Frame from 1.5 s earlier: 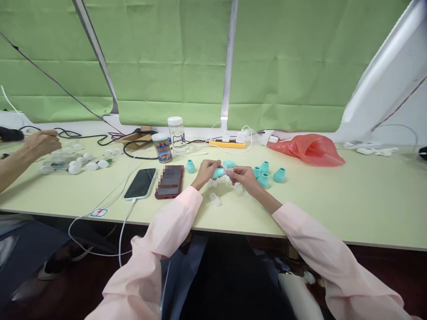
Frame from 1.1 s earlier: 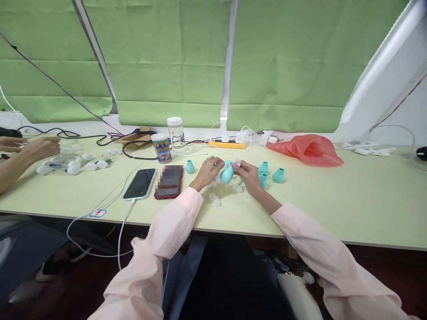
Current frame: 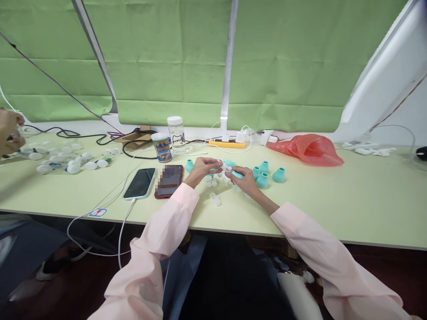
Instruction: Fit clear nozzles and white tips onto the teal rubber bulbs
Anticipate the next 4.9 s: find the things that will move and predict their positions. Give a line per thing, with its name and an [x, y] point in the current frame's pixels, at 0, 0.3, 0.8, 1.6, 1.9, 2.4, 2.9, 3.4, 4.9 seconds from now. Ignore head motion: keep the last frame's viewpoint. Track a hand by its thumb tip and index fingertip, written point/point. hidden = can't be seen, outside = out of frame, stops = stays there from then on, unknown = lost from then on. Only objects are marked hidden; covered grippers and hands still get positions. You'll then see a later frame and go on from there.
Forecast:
teal rubber bulb: [238, 175] [238, 175] [237, 179] [239, 177] [239, 177] [239, 177] [239, 175] [269, 155] [296, 170]
clear plastic nozzle: [228, 170] [228, 170] [230, 171] [230, 173] [230, 174] [230, 172] [230, 172] [264, 144] [302, 159]
white tip: [223, 166] [224, 166] [225, 167] [224, 171] [224, 172] [225, 170] [226, 170] [262, 137] [305, 154]
left hand: [222, 165]/[222, 164] [224, 164]/[222, 164] [223, 165]/[222, 165] [223, 170]/[223, 170] [223, 170]/[222, 172] [225, 168]/[223, 171] [226, 166]/[224, 171] [223, 165]/[224, 169] [222, 182]/[223, 179]
right hand: [227, 173]/[226, 172] [228, 172]/[227, 171] [229, 171]/[229, 177] [228, 176]/[229, 177] [229, 179]/[227, 174] [227, 175]/[228, 177] [227, 173]/[229, 178] [262, 149]/[259, 150] [266, 157]/[272, 150]

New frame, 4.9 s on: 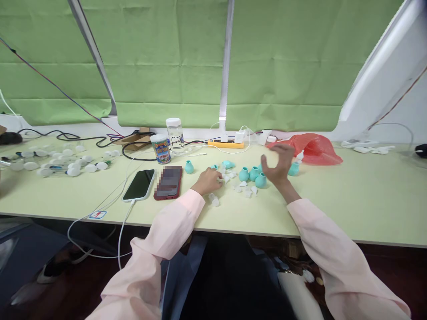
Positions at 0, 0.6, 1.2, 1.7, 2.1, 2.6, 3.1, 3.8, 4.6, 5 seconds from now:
left hand: [221, 182]/[222, 180] [221, 181]/[220, 182] [226, 173]/[226, 174] [229, 175]/[230, 173] [229, 175]/[230, 171] [229, 174]/[230, 172] [233, 179]/[232, 171] [232, 177]/[231, 168] [233, 176]/[232, 170] [201, 162]/[191, 147]
right hand: [264, 157]/[269, 149] [237, 193]/[229, 186] [230, 180]/[229, 172] [231, 181]/[231, 174] [233, 176]/[233, 173] [235, 172]/[235, 171] [237, 171]/[237, 171] [236, 172]/[233, 170] [235, 173]/[231, 171] [238, 170]/[241, 171]

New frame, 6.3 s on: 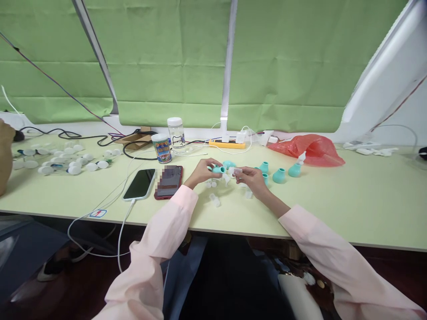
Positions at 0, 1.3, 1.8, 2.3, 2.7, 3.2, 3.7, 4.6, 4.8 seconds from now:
teal rubber bulb: [218, 170] [219, 179] [221, 180] [223, 180] [217, 169] [218, 171] [220, 177] stops
clear plastic nozzle: [235, 172] [230, 182] [232, 183] [232, 182] [227, 168] [228, 173] [230, 177] stops
left hand: [222, 176]/[222, 168] [227, 188]/[227, 182] [230, 190]/[227, 182] [232, 189]/[230, 181] [226, 173]/[226, 167] [224, 174]/[224, 172] [229, 183]/[226, 178] [229, 177]/[229, 179] [230, 179]/[229, 179]
right hand: [235, 173]/[234, 171] [230, 186]/[228, 184] [230, 186]/[231, 189] [230, 183]/[234, 189] [237, 173]/[233, 170] [242, 189]/[242, 187] [236, 174]/[236, 173] [239, 177]/[237, 173] [238, 178]/[236, 175]

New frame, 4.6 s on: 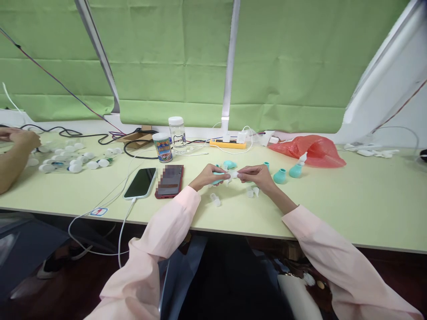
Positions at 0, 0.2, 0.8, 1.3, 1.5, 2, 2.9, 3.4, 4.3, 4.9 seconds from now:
teal rubber bulb: [218, 176] [218, 175] [219, 178] [218, 176] [219, 175] [224, 176] [281, 165] [281, 166] stops
clear plastic nozzle: [232, 175] [232, 176] [231, 181] [231, 177] [231, 178] [237, 171] [273, 159] [289, 153] [285, 159] [285, 159]
white tip: [237, 174] [236, 176] [236, 182] [235, 178] [235, 178] [241, 168] hidden hidden [287, 154] [287, 154]
left hand: [230, 177]/[229, 179] [230, 179]/[230, 179] [230, 184]/[229, 182] [230, 180]/[229, 179] [230, 180]/[229, 178] [236, 173]/[238, 174] [214, 176]/[217, 176] [214, 176]/[214, 177] [216, 182]/[221, 182] [218, 181]/[224, 181]
right hand: [239, 177]/[238, 173] [239, 178]/[237, 174] [239, 184]/[236, 180] [238, 179]/[236, 175] [237, 178]/[235, 174] [242, 168]/[241, 165] [286, 149]/[286, 150] [285, 149]/[295, 140] [227, 189]/[224, 187] [228, 185]/[228, 188]

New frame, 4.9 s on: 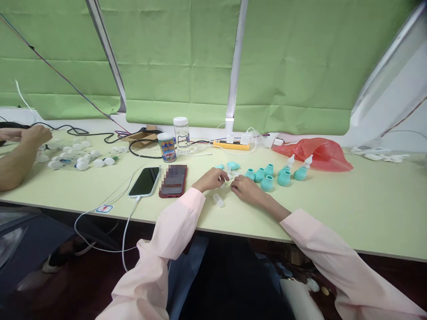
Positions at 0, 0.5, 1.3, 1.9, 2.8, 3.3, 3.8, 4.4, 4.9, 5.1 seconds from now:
clear plastic nozzle: [220, 201] [220, 201] [228, 205] [230, 181] [229, 183] [232, 184] [233, 183] [236, 181] [236, 182] [239, 179]
left hand: [222, 182]/[228, 182] [221, 182]/[226, 179] [222, 205]/[228, 202] [227, 185]/[231, 180] [226, 185]/[230, 182] [228, 184]/[231, 181] [232, 184]/[232, 181] [234, 183]/[230, 180] [233, 183]/[232, 180] [230, 177]/[235, 172]
right hand: [232, 186]/[232, 189] [233, 187]/[233, 188] [233, 185]/[232, 186] [234, 180]/[232, 177] [235, 184]/[230, 182] [235, 178]/[235, 177] [234, 180]/[229, 181] [236, 177]/[232, 179] [236, 176]/[232, 178] [238, 174]/[236, 176]

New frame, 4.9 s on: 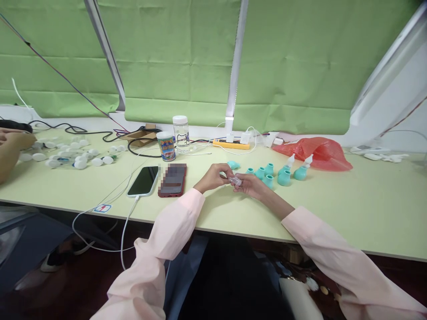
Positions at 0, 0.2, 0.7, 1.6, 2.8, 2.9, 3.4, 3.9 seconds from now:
teal rubber bulb: hidden hidden [219, 167] [226, 170] [224, 176] [225, 175] stops
clear plastic nozzle: [236, 181] [238, 179] [237, 171] [239, 169] [236, 179] [236, 178] [238, 179] [240, 175]
left hand: [233, 182]/[232, 180] [230, 176]/[234, 171] [219, 171]/[221, 160] [229, 175]/[232, 169] [233, 185]/[232, 176] [233, 185]/[232, 176] [234, 181]/[235, 174] [237, 180]/[234, 172]
right hand: [235, 175]/[232, 177] [238, 173]/[235, 175] [241, 169]/[234, 164] [243, 168]/[244, 165] [238, 180]/[235, 182] [238, 179]/[236, 181] [237, 177]/[237, 178] [239, 171]/[237, 176]

